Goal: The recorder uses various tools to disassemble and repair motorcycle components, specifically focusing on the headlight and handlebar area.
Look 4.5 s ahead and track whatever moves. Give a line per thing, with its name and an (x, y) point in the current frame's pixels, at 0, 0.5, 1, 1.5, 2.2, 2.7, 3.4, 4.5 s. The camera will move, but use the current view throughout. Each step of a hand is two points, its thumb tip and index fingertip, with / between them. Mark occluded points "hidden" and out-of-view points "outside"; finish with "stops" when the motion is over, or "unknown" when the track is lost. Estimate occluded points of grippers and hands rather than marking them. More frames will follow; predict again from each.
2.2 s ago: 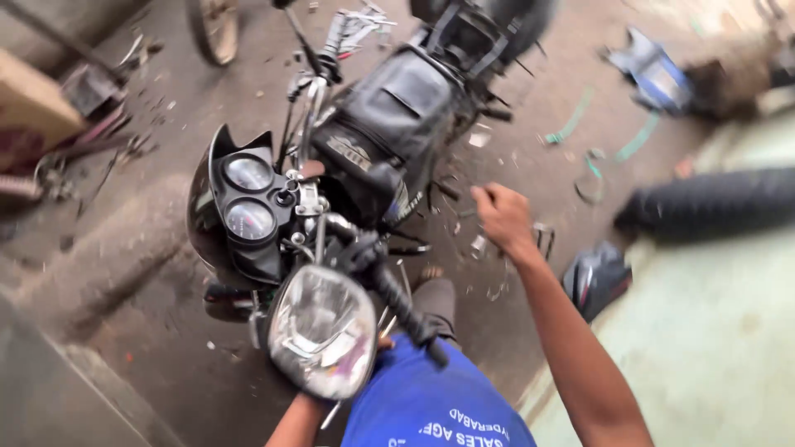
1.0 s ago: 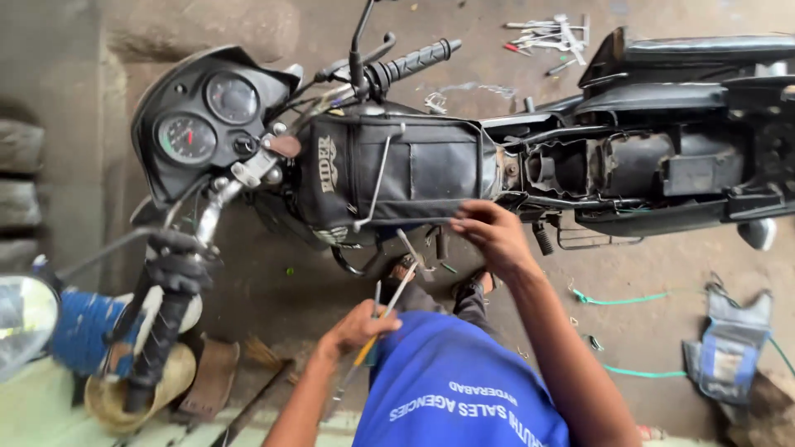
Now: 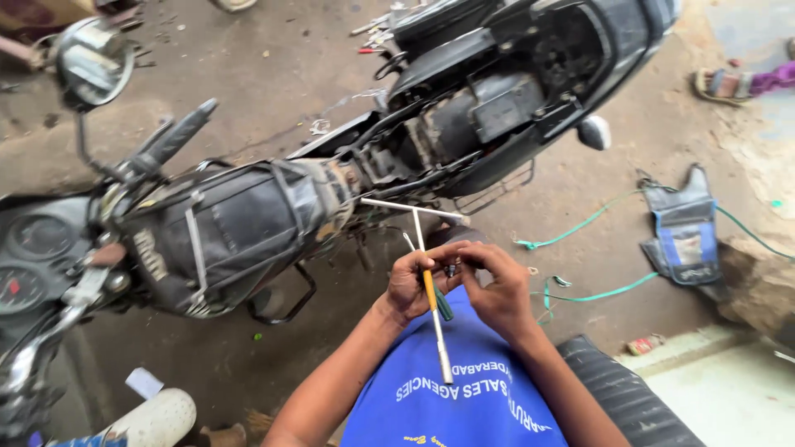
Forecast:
T-handle socket wrench with yellow sleeve: (426, 267) (565, 145) outside outside outside (744, 74) (482, 99) (632, 19)
green-handled screwdriver: (435, 291) (558, 160) (778, 82) outside outside outside (533, 126) (718, 42)
left hand: (430, 260)/(467, 244) (572, 141)/(568, 159) (772, 22)/(770, 71) outside outside (732, 121)/(750, 92) (340, 232)/(345, 231) outside/(655, 26)
right hand: (463, 263)/(463, 250) (585, 188)/(584, 192) outside outside outside outside (525, 149)/(525, 140) (705, 61)/(676, 50)

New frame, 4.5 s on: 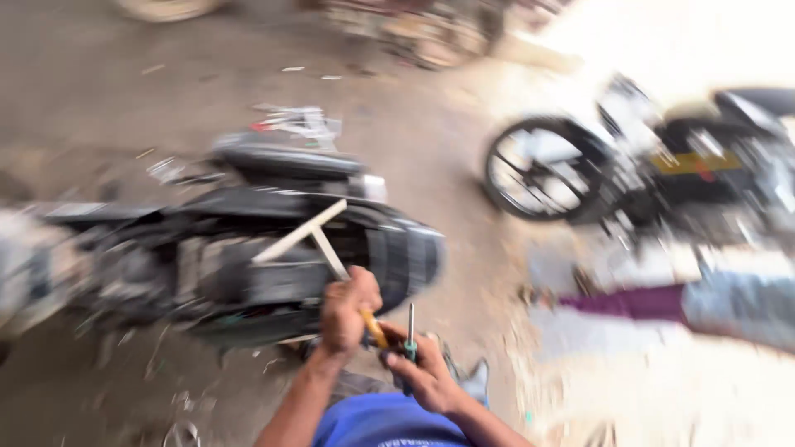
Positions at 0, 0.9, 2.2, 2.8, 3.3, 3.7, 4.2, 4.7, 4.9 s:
T-handle socket wrench with yellow sleeve: (352, 286) (646, 246) outside (790, 188) (783, 194) (771, 188) (748, 143) (755, 139) (755, 139)
green-handled screwdriver: (410, 344) (710, 340) (766, 166) (766, 164) (754, 165) (754, 166) (753, 166) (762, 162) (766, 163)
left hand: (352, 271)/(364, 305) (659, 226)/(645, 246) (794, 181)/outside (777, 186)/(786, 200) (773, 194)/(784, 207) (767, 191)/(775, 203) (750, 135)/(733, 133) (769, 133)/(732, 117) (769, 133)/(730, 119)
right hand: (393, 357)/(382, 330) (715, 349)/(711, 341) (773, 181)/(765, 177) (772, 170)/(762, 172) (764, 169)/(747, 171) (763, 172)/(747, 170) (761, 169)/(746, 171) (770, 166)/(756, 171) (774, 166)/(761, 166)

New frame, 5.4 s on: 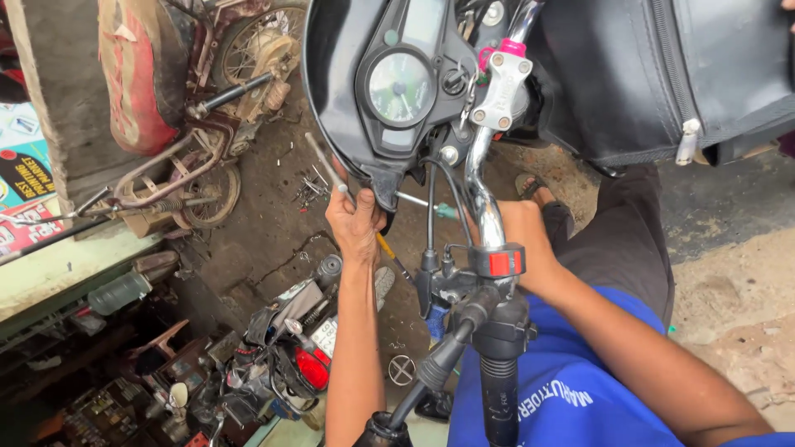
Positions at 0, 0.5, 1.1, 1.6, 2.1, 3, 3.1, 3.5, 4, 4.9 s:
left hand: (367, 192)/(344, 157) (365, 192)/(342, 158) (365, 191)/(341, 158) (368, 192)/(347, 159) (365, 193)/(362, 183) (366, 193)/(353, 173) (364, 193)/(349, 162) (364, 193)/(348, 164) (366, 194)/(351, 164) (368, 194)/(358, 178)
right hand: (464, 222)/(471, 221) (453, 233)/(453, 209) (451, 242)/(443, 204) (473, 214)/(463, 217) (480, 220)/(477, 244) (463, 238)/(471, 247) (464, 238)/(468, 241) (461, 241)/(455, 214) (470, 230)/(462, 227) (466, 211)/(453, 212)

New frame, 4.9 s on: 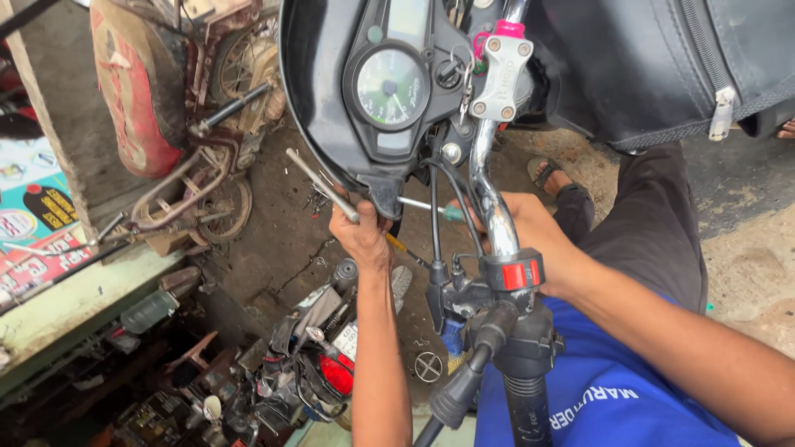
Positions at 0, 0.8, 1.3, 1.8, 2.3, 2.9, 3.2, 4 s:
right hand: (470, 214)/(457, 216) (474, 213)/(464, 222) (468, 250)/(441, 209) (477, 229)/(468, 237) (475, 243)/(468, 217) (475, 231)/(471, 226) (475, 226)/(458, 201) (477, 241)/(450, 206)

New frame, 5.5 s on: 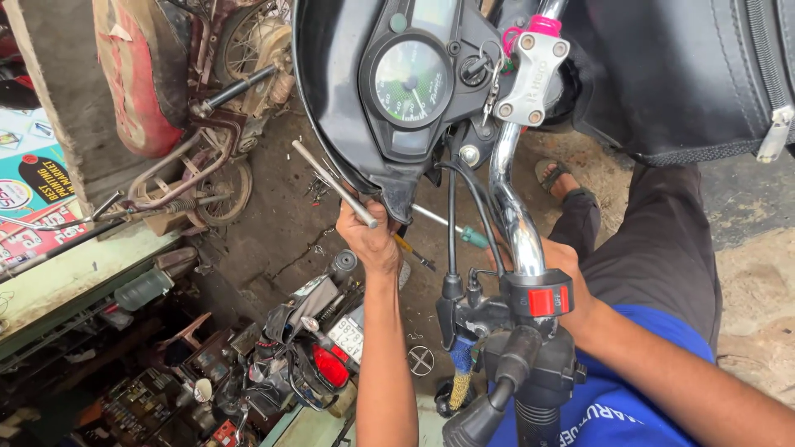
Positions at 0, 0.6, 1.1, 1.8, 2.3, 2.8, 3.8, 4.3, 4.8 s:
T-handle socket wrench with yellow sleeve: (378, 223) (379, 226) (372, 229) (369, 229) (370, 226) (372, 224) (352, 209) (356, 212) (351, 220)
green-handled screwdriver: (462, 231) (473, 223) (453, 225) (448, 245) (444, 258) (447, 256) (448, 233) (448, 220) (451, 212)
left hand: (377, 205)/(362, 174) (374, 207)/(354, 170) (388, 212)/(346, 165) (391, 209)/(349, 161) (390, 207)/(351, 161) (391, 204)/(351, 160) (391, 212)/(349, 159) (392, 210)/(351, 158) (384, 216)/(349, 159)
right hand: (494, 256)/(491, 233) (479, 247)/(488, 222) (412, 218)/(422, 195) (417, 198)/(416, 198) (417, 198)/(418, 202) (430, 211)/(427, 214) (418, 228)/(417, 194) (422, 209)/(424, 192) (420, 203)/(426, 194)

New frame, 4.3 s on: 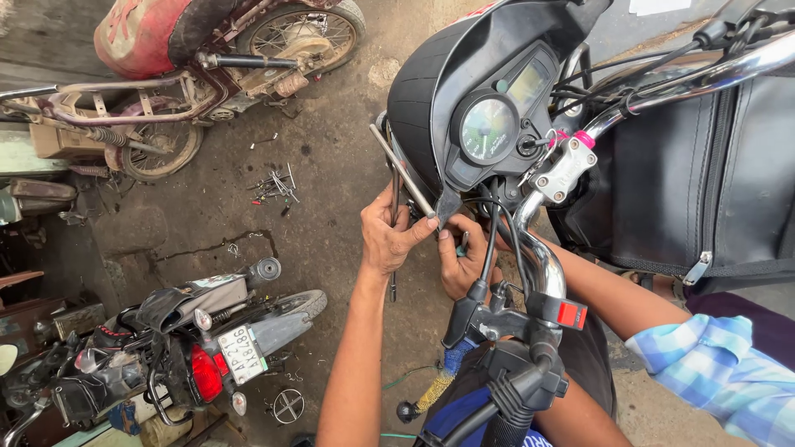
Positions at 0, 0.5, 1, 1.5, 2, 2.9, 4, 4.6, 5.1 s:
T-handle socket wrench with yellow sleeve: (396, 209) (393, 213) (397, 208) (399, 183) (381, 174) (388, 200) (384, 218) (399, 213) (401, 199)
green-handled screwdriver: (461, 250) (470, 243) (501, 274) (522, 295) (499, 296) (436, 253) hidden hidden hidden
left hand: (437, 218)/(408, 165) (435, 219)/(411, 165) (438, 215)/(413, 163) (426, 202)/(413, 172) (419, 194)/(411, 166) (406, 214)/(394, 197) (433, 240)/(395, 182) (429, 235)/(397, 172) (426, 230)/(397, 161)
right hand: (443, 232)/(450, 219) (447, 225)/(454, 221) (462, 247)/(469, 242) (509, 307)/(513, 303) (498, 313)/(500, 304) (440, 222)/(434, 223) (470, 269)/(464, 269) (484, 275)/(477, 270) (491, 292)/(482, 277)

